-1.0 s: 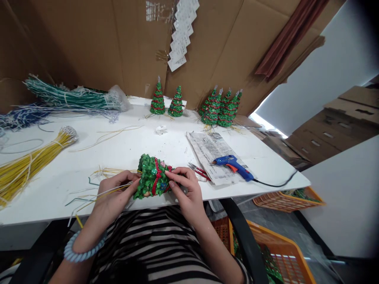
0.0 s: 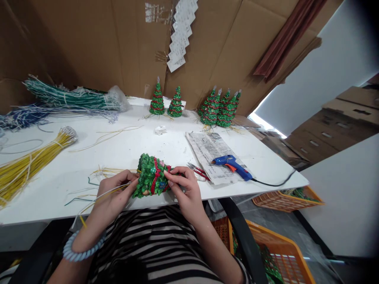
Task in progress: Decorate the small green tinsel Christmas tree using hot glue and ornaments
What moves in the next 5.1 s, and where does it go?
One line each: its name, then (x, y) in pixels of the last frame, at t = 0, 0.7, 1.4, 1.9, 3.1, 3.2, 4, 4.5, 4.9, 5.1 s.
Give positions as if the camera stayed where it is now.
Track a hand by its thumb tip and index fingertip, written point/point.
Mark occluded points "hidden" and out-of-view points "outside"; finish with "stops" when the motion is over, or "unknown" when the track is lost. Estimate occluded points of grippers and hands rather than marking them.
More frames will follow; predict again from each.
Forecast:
small green Christmas tree with red garland and wires: (152, 177) (152, 176) (152, 176) (152, 177) (152, 176) (152, 176) (152, 177) (144, 177) stops
left hand: (137, 180)/(132, 188) (140, 178)/(134, 188) (138, 179)/(133, 188) (139, 179)/(133, 189) (137, 179)/(132, 189) (137, 179)/(132, 188) (138, 179)/(133, 188) (118, 166)/(109, 162) unknown

